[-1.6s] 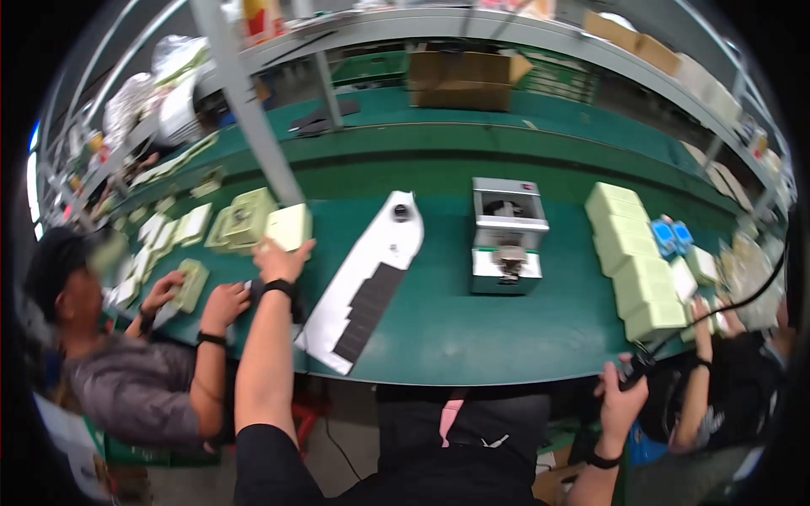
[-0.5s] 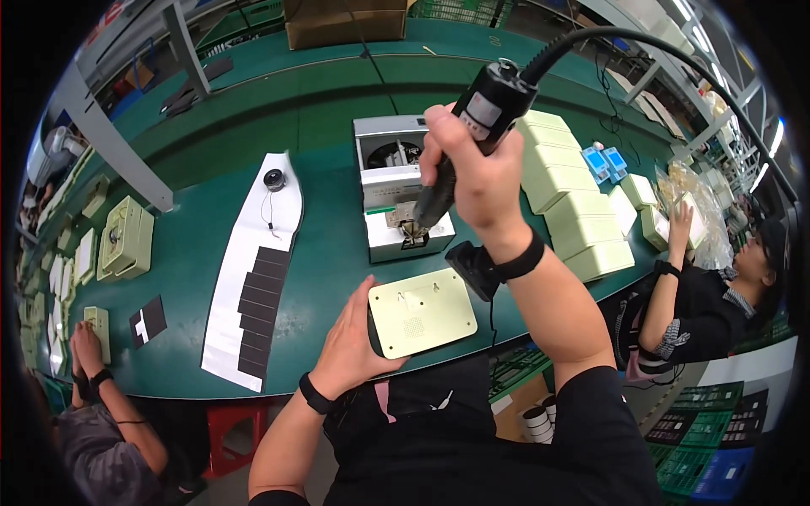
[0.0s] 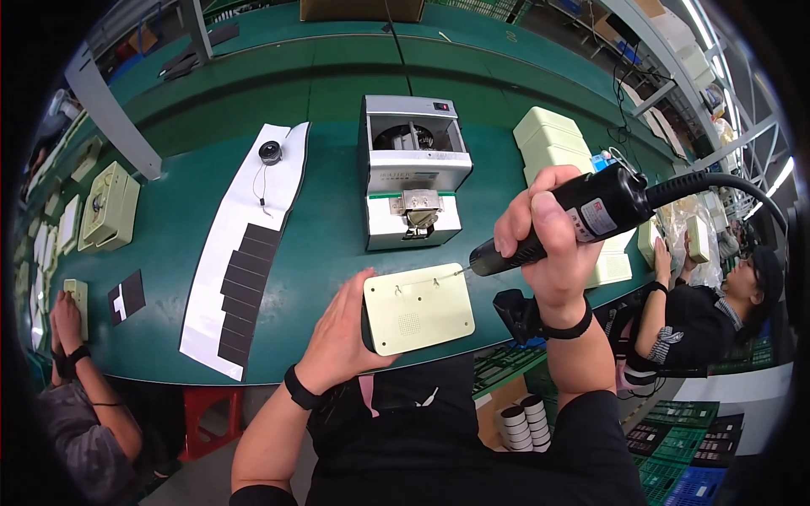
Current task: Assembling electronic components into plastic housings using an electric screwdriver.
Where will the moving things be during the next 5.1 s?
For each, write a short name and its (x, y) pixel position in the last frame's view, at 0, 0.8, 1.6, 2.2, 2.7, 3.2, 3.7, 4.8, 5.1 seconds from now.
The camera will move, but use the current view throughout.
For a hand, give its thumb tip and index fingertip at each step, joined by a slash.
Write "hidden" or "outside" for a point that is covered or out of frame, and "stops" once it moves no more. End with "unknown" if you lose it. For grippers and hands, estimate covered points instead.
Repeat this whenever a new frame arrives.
black electric screwdriver: (563, 221) (558, 213) (465, 209) (439, 221) (519, 154) (533, 162) (539, 228) (539, 172) (517, 207)
right hand: (535, 195)/(535, 189) (518, 183)/(518, 178) (410, 200)/(419, 194) (378, 223)/(389, 205) (489, 114)/(487, 114) (503, 125)/(498, 124) (506, 204)/(503, 193) (498, 142)/(500, 137) (473, 184)/(472, 173)

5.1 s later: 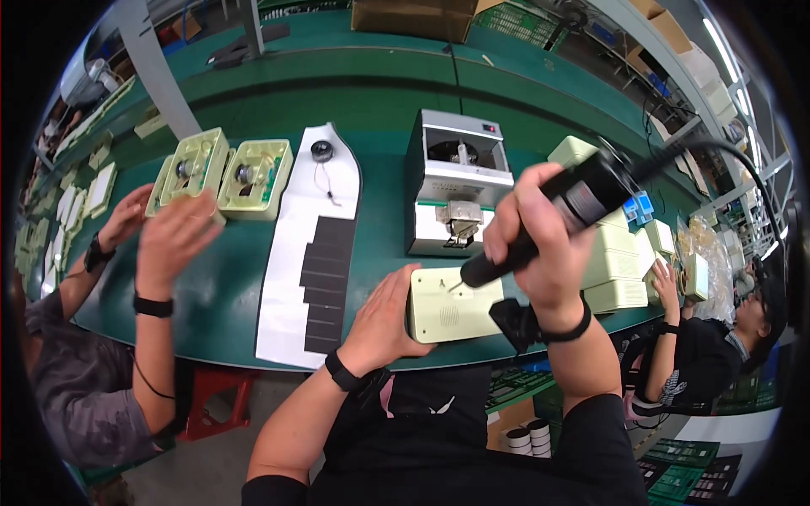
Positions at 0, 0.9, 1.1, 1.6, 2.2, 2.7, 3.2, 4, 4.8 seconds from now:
black electric screwdriver: (552, 218) (493, 322) (492, 320) (553, 169) (614, 284) (604, 282) (603, 291) (618, 308) (574, 303)
closed pale green housing: (456, 305) (443, 299) (437, 298) (457, 305) (453, 305) stops
left hand: (430, 340)/(416, 266) (433, 341)/(415, 267) (431, 340)/(417, 267) (430, 341)/(416, 268) (428, 342)/(413, 266) (428, 342)/(411, 266) (428, 343)/(413, 266) (463, 348)/(489, 330) (469, 350)/(488, 333)
right hand: (518, 194)/(516, 187) (430, 338)/(448, 303) (439, 335)/(458, 293) (531, 145)/(532, 150) (599, 270)/(590, 256) (589, 266)/(583, 253) (589, 281)/(583, 265) (602, 304)/(598, 280) (538, 300)/(550, 279)

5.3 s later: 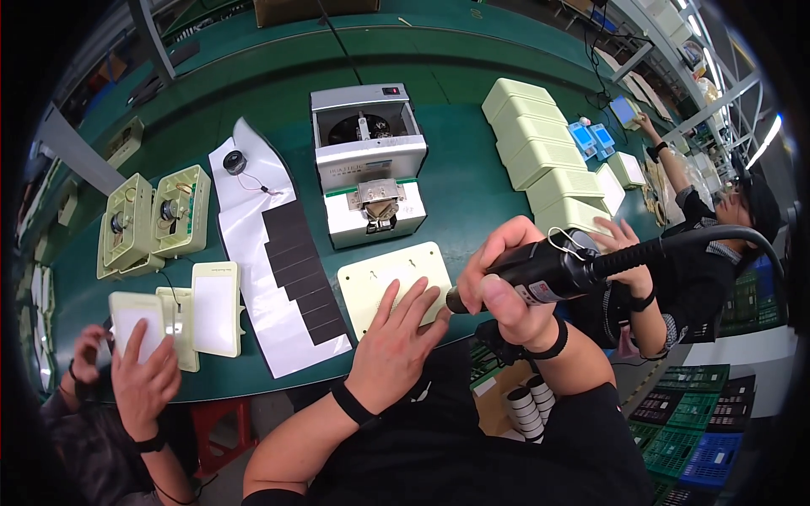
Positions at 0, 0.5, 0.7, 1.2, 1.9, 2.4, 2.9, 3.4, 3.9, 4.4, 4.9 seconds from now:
black electric screwdriver: (525, 275) (525, 276) (529, 275) (550, 278) (391, 330) (392, 330) (388, 331) (387, 334) (628, 276) (676, 324) (668, 359)
closed pale green housing: (394, 285) (394, 285) (394, 285) (402, 288) (385, 291) (388, 283) (388, 283) (385, 288) (390, 281) (465, 283) (573, 203)
right hand: (474, 284)/(491, 253) (474, 285)/(491, 253) (477, 284)/(493, 254) (513, 281)/(520, 246) (359, 347)/(376, 300) (369, 335)/(384, 294) (368, 335)/(382, 294) (353, 337)/(369, 293) (672, 175)/(613, 148) (672, 318)/(649, 290) (662, 358)/(651, 330)

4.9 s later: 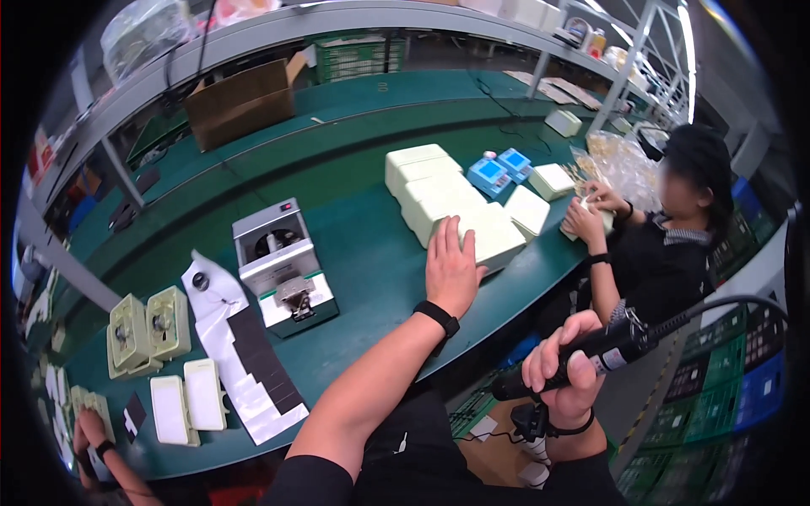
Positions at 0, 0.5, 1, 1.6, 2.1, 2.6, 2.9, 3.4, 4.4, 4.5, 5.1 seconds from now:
black electric screwdriver: (576, 359) (471, 360) (357, 282) (323, 268) stops
pale green lid with white panel: (168, 409) (168, 409) (182, 402) (165, 402) (265, 391) (325, 410) (321, 392) (335, 384) (294, 395) (294, 399) (332, 377)
pale green lid with white panel: (205, 393) (205, 393) (205, 393) (205, 393) (205, 393) (205, 393) (205, 385) (174, 400) (159, 404) stops
left hand: (485, 268)/(477, 233) (209, 403)/(171, 391) (203, 427)/(161, 417) (189, 438)/(150, 418) (237, 434)/(277, 392) (297, 440)/(248, 394) (235, 410)/(206, 391) (150, 414)/(158, 408) (236, 431)/(202, 405) (260, 428)/(226, 399) (345, 390)/(329, 365)
right hand: (584, 358)/(573, 334) (507, 320)/(499, 314) (373, 254)/(382, 246) (376, 260)/(386, 217) (300, 372)/(300, 359) (347, 335)/(334, 331) (351, 334)/(341, 317) (351, 340)/(342, 320) (305, 354)/(286, 337) (301, 359)/(282, 339) (317, 346)/(311, 335)

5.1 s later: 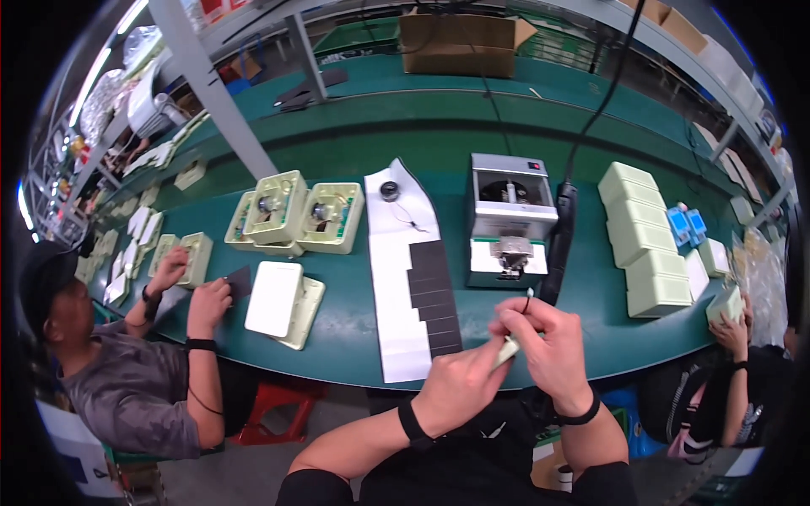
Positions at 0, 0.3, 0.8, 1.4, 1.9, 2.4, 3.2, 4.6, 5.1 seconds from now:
pale green lid with white panel: (509, 348) (503, 341) (534, 364) (541, 374) (509, 437) (509, 420) (470, 411) (482, 414) (492, 410)
pale green housing with speaker and circuit board: (330, 216) (330, 216) (342, 216) (459, 340) (459, 341) (464, 354) (464, 331) stops
left hand: (505, 364)/(503, 334) (395, 258)/(373, 235) (343, 246)/(335, 241) (425, 389)/(426, 382) (432, 388)/(420, 319) (459, 414)/(446, 362) (463, 445)/(468, 400) (462, 426)/(468, 409) (473, 424)/(477, 404)
right hand: (513, 313)/(506, 300) (545, 313)/(527, 313) (576, 333)/(568, 338) (567, 343)/(556, 346) (516, 385)/(507, 401) (509, 361)/(503, 372) (523, 349)/(502, 363) (503, 348)/(504, 349) (509, 345)/(513, 346)

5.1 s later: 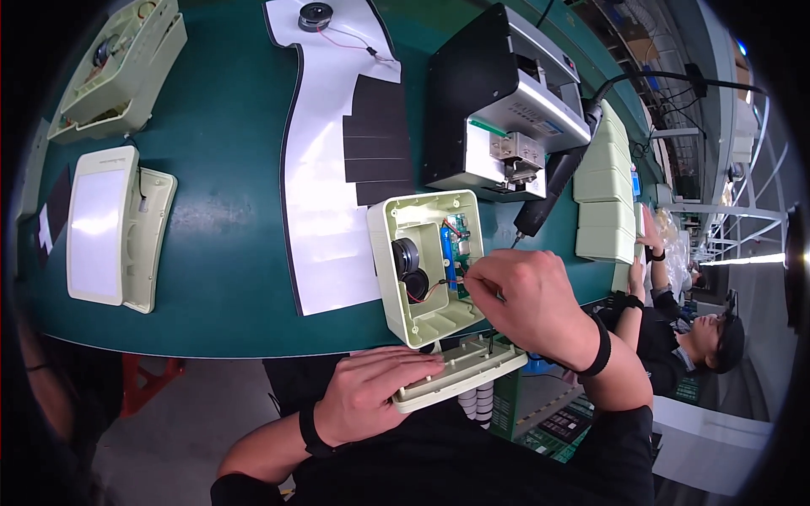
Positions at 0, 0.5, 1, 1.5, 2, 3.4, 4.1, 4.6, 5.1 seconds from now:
pale green lid with white panel: (459, 372) (465, 374) (453, 333) (488, 261) (493, 286) (442, 263) (441, 261) (432, 263) (426, 259)
left hand: (429, 386)/(437, 364) (433, 388)/(443, 364) (445, 307)/(431, 291) (480, 237)/(461, 220) (487, 248)/(465, 239) (441, 339)/(420, 332) (446, 343)/(428, 329) (428, 377)/(419, 349) (393, 277)/(356, 213)
right hand: (477, 281)/(481, 283) (469, 281)/(481, 284) (490, 354)/(527, 262) (476, 346)/(494, 225) (482, 352)/(509, 223) (449, 334)/(438, 198) (451, 330)/(436, 196) (442, 333)/(428, 200) (429, 299)/(479, 211)

